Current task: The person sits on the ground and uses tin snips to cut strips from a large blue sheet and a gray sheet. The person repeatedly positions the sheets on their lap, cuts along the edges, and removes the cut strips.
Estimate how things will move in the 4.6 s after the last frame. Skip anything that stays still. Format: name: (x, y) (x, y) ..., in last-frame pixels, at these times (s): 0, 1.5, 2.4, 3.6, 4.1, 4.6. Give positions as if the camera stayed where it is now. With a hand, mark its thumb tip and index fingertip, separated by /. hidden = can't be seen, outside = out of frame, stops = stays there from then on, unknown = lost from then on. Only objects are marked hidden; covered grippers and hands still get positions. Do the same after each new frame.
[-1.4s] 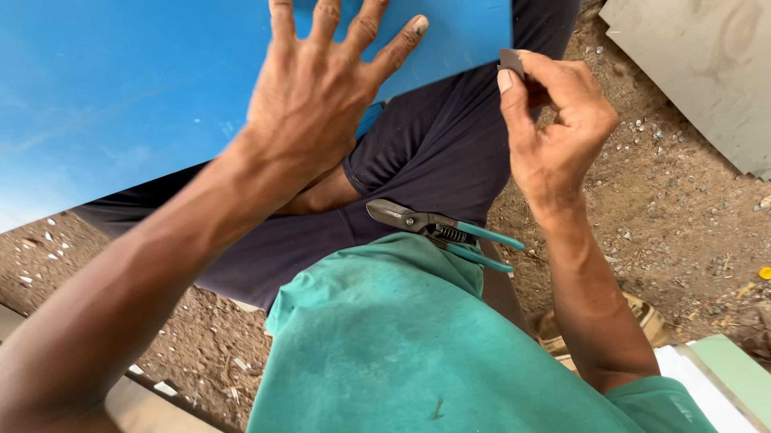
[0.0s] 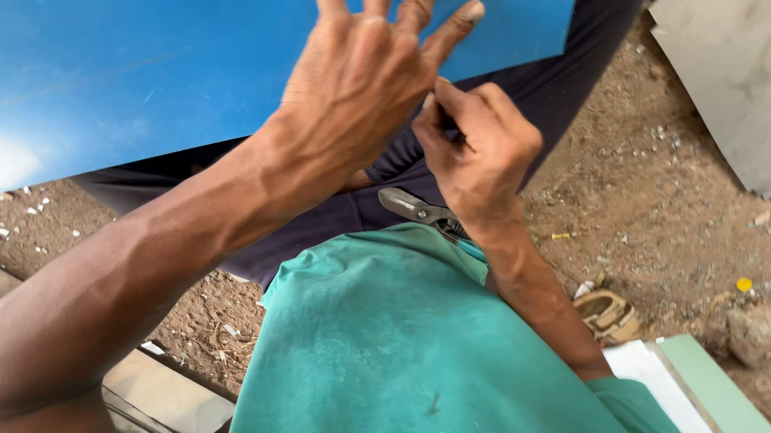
large blue metal sheet: (205, 72) (132, 198) (151, 198) (174, 109) (145, 127) (132, 95)
teal-handled tin snips: (434, 216) (465, 198) (366, 125) (382, 157) (366, 119) (428, 84)
left hand: (408, 74)/outside (126, 234)/(132, 222) (161, 227)/(158, 203) (283, 98)/(299, 97) (251, 115)/(271, 128) (225, 121)/(231, 117)
right hand: (439, 98)/(448, 83) (454, 261)/(437, 251) (377, 192)/(381, 184) (347, 227)/(335, 212) (317, 201)/(319, 177) (404, 161)/(403, 150)

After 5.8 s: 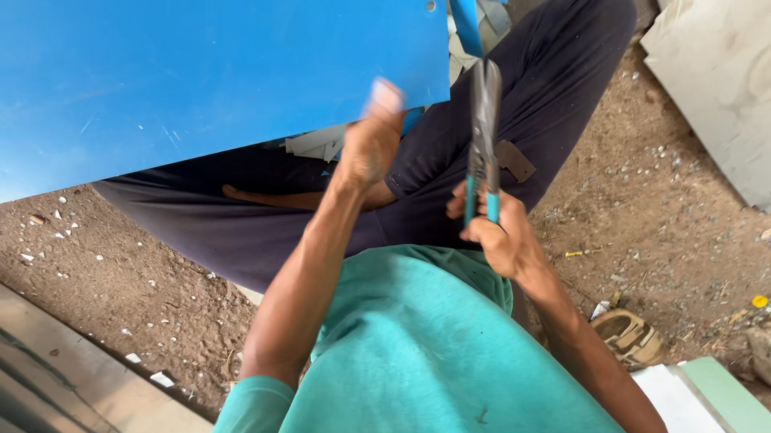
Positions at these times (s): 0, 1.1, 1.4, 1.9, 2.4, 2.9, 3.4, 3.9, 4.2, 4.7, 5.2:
large blue metal sheet: (205, 78) (177, 64) outside (239, 1) (248, 35) (251, 139) (238, 171) (247, 167) (270, 155) (183, 177) (191, 125)
teal-handled tin snips: (483, 150) (450, 105) (568, 124) (492, 79) (486, 92) (492, 199) (378, 170) (363, 167) (397, 153) (415, 164) (411, 145)
narrow blue metal strip: hidden hidden hidden hidden hidden hidden (252, 199) (262, 193) (269, 192) (313, 163) (376, 110)
left hand: (396, 95)/(410, 61) (385, 87)/(390, 83) (364, 66)/(376, 59) (476, 9)/(485, 7) (485, 19)/(488, 24) (300, 151)/(301, 148) (270, 203)/(240, 183) (280, 202)/(260, 184) (280, 211)/(262, 177) (283, 139)/(299, 139) (346, 92)/(356, 98)
right hand: (476, 223)/(457, 198) (445, 166)/(436, 154) (526, 196)/(509, 190) (460, 162)/(440, 134) (457, 163)/(443, 144) (511, 239)/(496, 232) (427, 211)/(397, 187) (405, 201)/(403, 194) (448, 188)/(443, 178) (435, 240)/(412, 218) (413, 222)/(404, 212)

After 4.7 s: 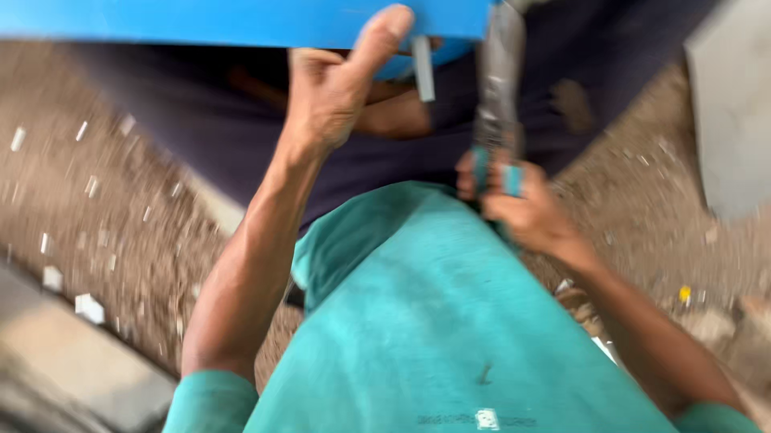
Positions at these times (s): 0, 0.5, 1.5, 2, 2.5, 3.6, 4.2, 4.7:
large blue metal sheet: (241, 20) outside outside outside outside outside (316, 20) outside
teal-handled tin snips: (498, 114) (530, 87) outside outside (553, 113) (555, 74) (610, 104) (523, 153)
narrow blue metal strip: (423, 69) (511, 29) hidden hidden hidden hidden hidden hidden
left hand: (406, 20)/(413, 30) outside/(494, 4) outside outside outside (547, 0)/outside (557, 43)/(538, 16) (1, 157)/(20, 123)
right hand: (492, 204)/(467, 173) (478, 178)/(468, 164) outside/(726, 24) (725, 126)/(700, 122) (569, 188)/(536, 163) (466, 153)/(465, 152) (563, 169)/(551, 158) (525, 194)/(514, 190)

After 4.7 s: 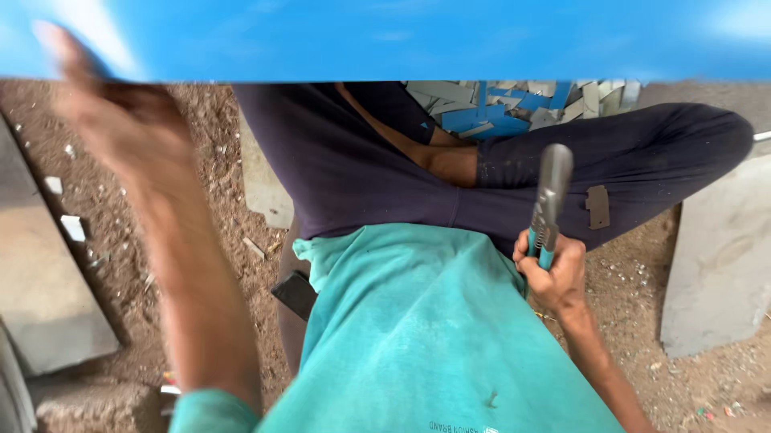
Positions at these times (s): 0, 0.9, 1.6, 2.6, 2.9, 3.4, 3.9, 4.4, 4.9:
large blue metal sheet: (385, 40) (234, 73) (275, 36) outside outside outside outside outside outside
teal-handled tin snips: (548, 210) (475, 116) (471, 124) (491, 233) stops
small brown notched metal gauge: (598, 206) (598, 206) (598, 206) (598, 206) (598, 206) (598, 206) (598, 206) (583, 19) (592, 3)
left hand: (68, 55)/(98, 34) (349, 63)/(359, 53) (466, 58)/(474, 40) (421, 137)/(406, 75) outside (171, 163)/(161, 144) (428, 50)/(431, 60) (474, 35)/(481, 60) (475, 23)/(476, 61)
right hand: (527, 253)/(518, 247) (505, 168)/(492, 163) (432, 190)/(429, 187) (527, 181)/(548, 155) (523, 115)/(528, 95) (492, 151)/(485, 183) (644, 128)/(642, 120) (623, 4)/outside (555, 76)/(549, 71)

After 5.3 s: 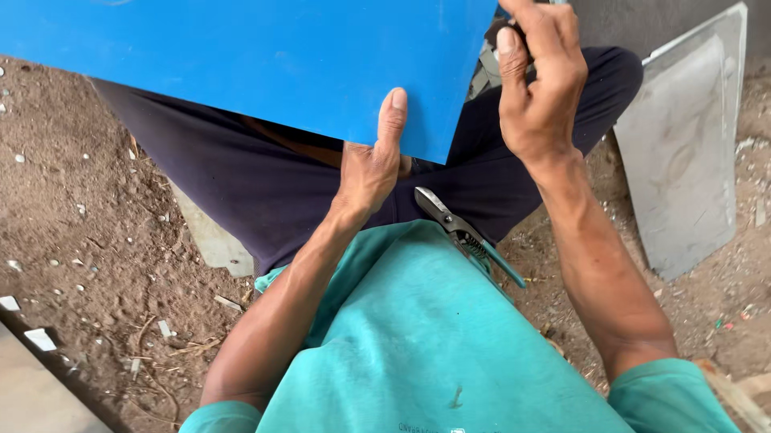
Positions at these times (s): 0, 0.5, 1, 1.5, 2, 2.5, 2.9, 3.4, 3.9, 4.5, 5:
large blue metal sheet: (271, 63) (282, 71) (293, 50) (393, 52) (421, 73) (446, 100) (301, 103) (239, 123) (245, 117) (240, 116) (251, 113)
teal-handled tin snips: (464, 233) (464, 233) (464, 233) (542, 231) (534, 180) (512, 202) (413, 184) (324, 175) (312, 174) (299, 160) (356, 187)
small brown notched metal gauge: (500, 26) (509, 111) (515, 169) stops
wide blue metal strip: hidden hidden hidden hidden hidden hidden hidden (225, 172) (229, 168) (226, 163) (185, 157)
left hand: (400, 98)/(410, 118) (401, 100)/(399, 99) (349, 108)/(348, 104) (547, 107)/(538, 105) (549, 118)/(546, 114) (556, 123)/(548, 127) (222, 141)/(222, 145) (226, 178)/(233, 171) (234, 177)/(246, 181) (246, 183)/(260, 183) (183, 161)/(153, 147)
right hand: (515, 33)/(500, 5) (489, 95)/(477, 90) (533, 256)/(529, 236) (527, 269)/(515, 252) (527, 244)/(508, 217) (496, 249)/(484, 239) (457, 231)/(437, 216) (377, 220)/(352, 195) (365, 212)/(352, 201) (341, 195)/(343, 191) (393, 215)/(392, 212)

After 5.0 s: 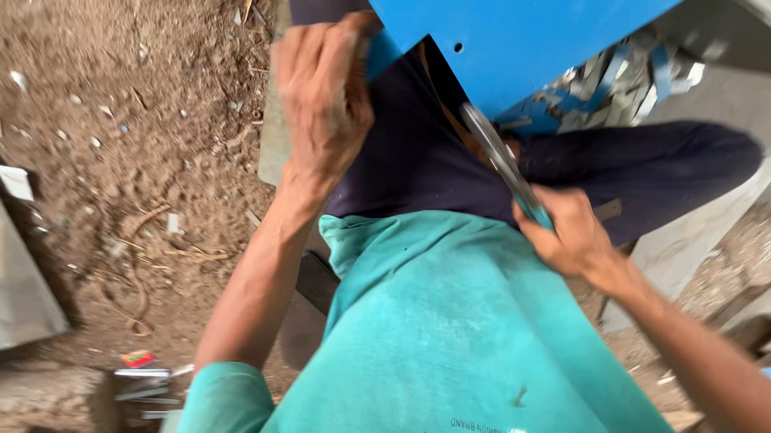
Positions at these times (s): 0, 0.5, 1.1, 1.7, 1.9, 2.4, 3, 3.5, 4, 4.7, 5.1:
large blue metal sheet: (512, 42) (471, 8) (388, 11) (355, 42) (477, 30) (621, 29) (580, 30) (471, 37) (455, 30) outside outside
teal-handled tin snips: (508, 171) (575, 153) (456, 84) (466, 86) (539, 155) (576, 177) (573, 165) (508, 131) (492, 121) (492, 176) (499, 187)
left hand: (368, 53)/(366, 18) (431, 58)/(434, 80) (311, 80)/(314, 63) (283, 28)/(290, 54) (471, 72)/(466, 80) (650, 117)/(643, 114) (632, 121)/(624, 117) (457, 86)/(450, 83) (434, 63)/(433, 44) outside (598, 139)/(604, 133)
right hand: (523, 215)/(519, 211) (568, 195)/(553, 194) (513, 149)/(478, 125) (530, 133)/(524, 126) (552, 220)/(516, 192) (554, 230)/(544, 179) (537, 207)/(530, 189) (528, 192)/(514, 180) (512, 173)/(502, 167) (528, 206)/(529, 179) (484, 210)/(475, 177)

